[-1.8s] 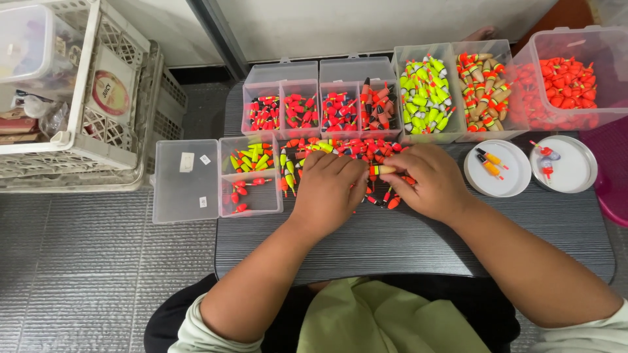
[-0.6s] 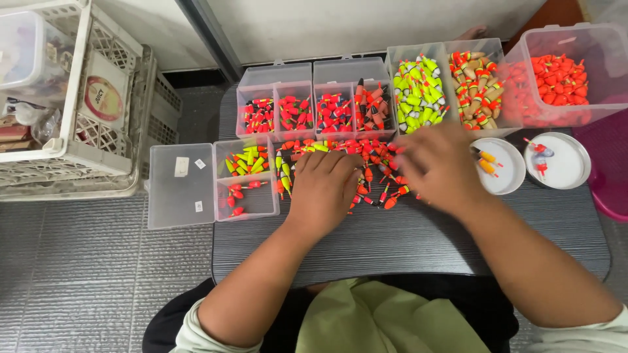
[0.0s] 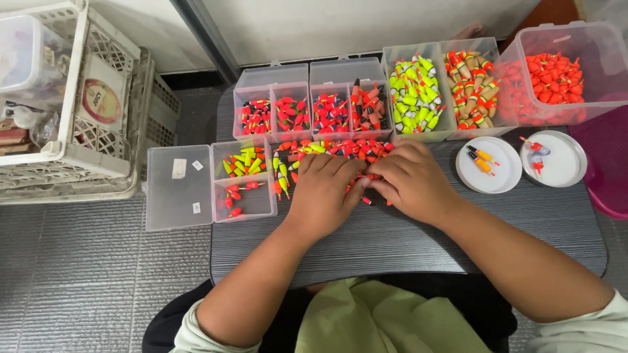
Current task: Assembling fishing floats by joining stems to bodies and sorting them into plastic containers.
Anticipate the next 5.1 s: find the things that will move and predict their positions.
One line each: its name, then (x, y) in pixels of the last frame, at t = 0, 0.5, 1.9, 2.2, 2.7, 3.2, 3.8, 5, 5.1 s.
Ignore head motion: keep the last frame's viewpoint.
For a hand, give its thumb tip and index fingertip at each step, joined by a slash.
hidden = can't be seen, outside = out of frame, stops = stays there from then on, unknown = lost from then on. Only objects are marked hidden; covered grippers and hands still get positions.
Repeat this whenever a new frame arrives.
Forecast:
left hand: (364, 180)/(362, 168) (359, 176)/(359, 171) (362, 175)/(360, 170) (360, 175)/(359, 168) (361, 176)/(359, 169) (357, 170)/(356, 151) (358, 175)/(359, 161) (361, 180)/(362, 173) (363, 180)/(362, 174)
right hand: (366, 179)/(368, 167) (370, 180)/(375, 169) (373, 178)/(376, 169) (371, 178)/(371, 163) (375, 179)/(376, 167) (530, 88)/(536, 83) (402, 183)/(404, 171) (375, 180)/(377, 169) (376, 179)/(377, 169)

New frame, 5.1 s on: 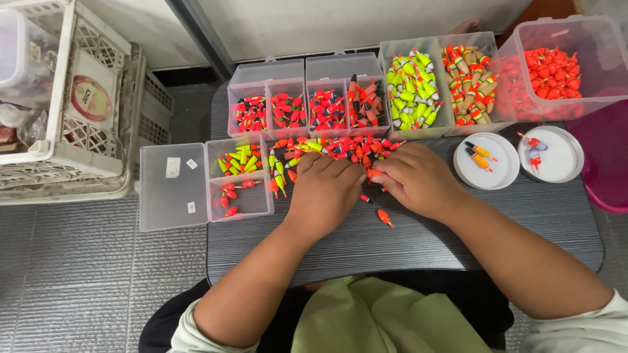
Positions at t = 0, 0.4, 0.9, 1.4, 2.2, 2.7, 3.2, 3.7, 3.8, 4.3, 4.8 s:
round orange float: (374, 174) (372, 173) (374, 175) (374, 176) (390, 161) hidden hidden hidden hidden hidden hidden
small round orange float: hidden hidden hidden hidden hidden (407, 157) (407, 157) (377, 183) (376, 182) (374, 177) (375, 173)
left hand: (360, 177)/(359, 172) (359, 176)/(358, 172) (360, 176)/(359, 174) (360, 176)/(359, 173) (363, 177)/(362, 157) (360, 175)/(363, 171) (363, 182)/(365, 171) (365, 184)/(365, 175) (365, 185)/(365, 177) (362, 178)/(360, 175) (362, 177)/(360, 173)
right hand: (373, 177)/(374, 167) (371, 177)/(372, 166) (370, 180)/(371, 168) (369, 181)/(371, 168) (387, 162)/(393, 149) (449, 132)/(450, 133) (403, 165)/(408, 153) (372, 186)/(369, 176) (372, 186)/(368, 176) (373, 182)/(375, 171) (376, 178)/(376, 165)

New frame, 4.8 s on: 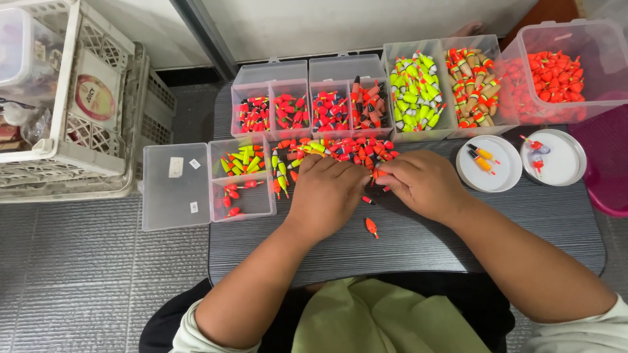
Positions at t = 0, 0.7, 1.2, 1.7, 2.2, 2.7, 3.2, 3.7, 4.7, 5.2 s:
long oval orange float: (371, 227) (371, 227) (371, 227) (371, 227) (375, 223) (371, 179) stops
left hand: (365, 179)/(363, 175) (368, 179)/(365, 173) (366, 178)/(363, 174) (368, 176)/(367, 167) (368, 222)/(379, 209) (369, 189)/(370, 172) stops
right hand: (379, 179)/(379, 167) (381, 178)/(381, 169) (382, 178)/(382, 171) (387, 171)/(387, 169) (488, 107)/(489, 91) (384, 185)/(383, 177) (385, 178)/(381, 183) stops

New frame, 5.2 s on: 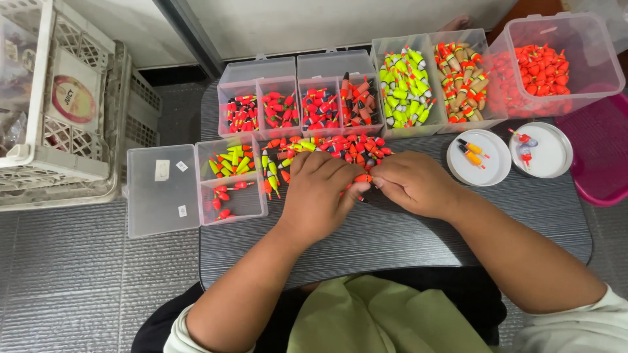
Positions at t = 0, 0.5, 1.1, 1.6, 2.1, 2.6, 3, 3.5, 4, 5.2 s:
long oval orange float: (362, 179) (430, 115) hidden hidden hidden hidden hidden hidden hidden hidden
slim red float: (383, 183) (383, 183) (383, 183) (370, 184) (366, 182) (367, 182) (366, 180) (368, 180) (368, 179) hidden
left hand: (365, 184)/(361, 172) (361, 178)/(358, 164) (361, 181)/(361, 167) (363, 185)/(363, 171) (363, 185)/(360, 180) (362, 183)/(363, 175) (362, 182)/(359, 176) (363, 182)/(359, 176) (363, 181)/(359, 175) (258, 133)/(251, 113)
right hand: (377, 180)/(375, 184) (451, 130)/(440, 125) (409, 176)/(410, 168) (380, 186)/(387, 181) (375, 184)/(371, 179) (374, 182)/(375, 184) (376, 182)/(372, 182) (377, 181)/(370, 179) (378, 178)/(370, 176) (360, 197)/(363, 188)

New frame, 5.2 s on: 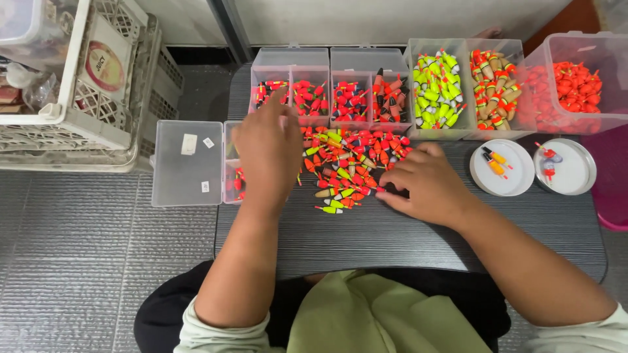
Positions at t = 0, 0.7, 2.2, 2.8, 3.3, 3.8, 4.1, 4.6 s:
small red and black float: (380, 189) (388, 175) (388, 171) (388, 171) (390, 174) hidden hidden hidden
round orange float: hidden hidden hidden hidden hidden (372, 180) (371, 180) (388, 169)
left hand: (291, 117)/(287, 96) (379, 172)/(378, 168) (381, 171)/(377, 168) (380, 170)/(376, 167) (381, 173)/(378, 170) (270, 115)/(270, 107) (310, 130)/(310, 111) (373, 174)/(375, 167)
right hand: (380, 193)/(384, 184) (393, 175)/(390, 168) (392, 173)/(393, 165) (393, 172)/(393, 163) (396, 174)/(398, 171) (372, 188)/(377, 173) (371, 185)/(377, 173) (384, 171)/(389, 160)

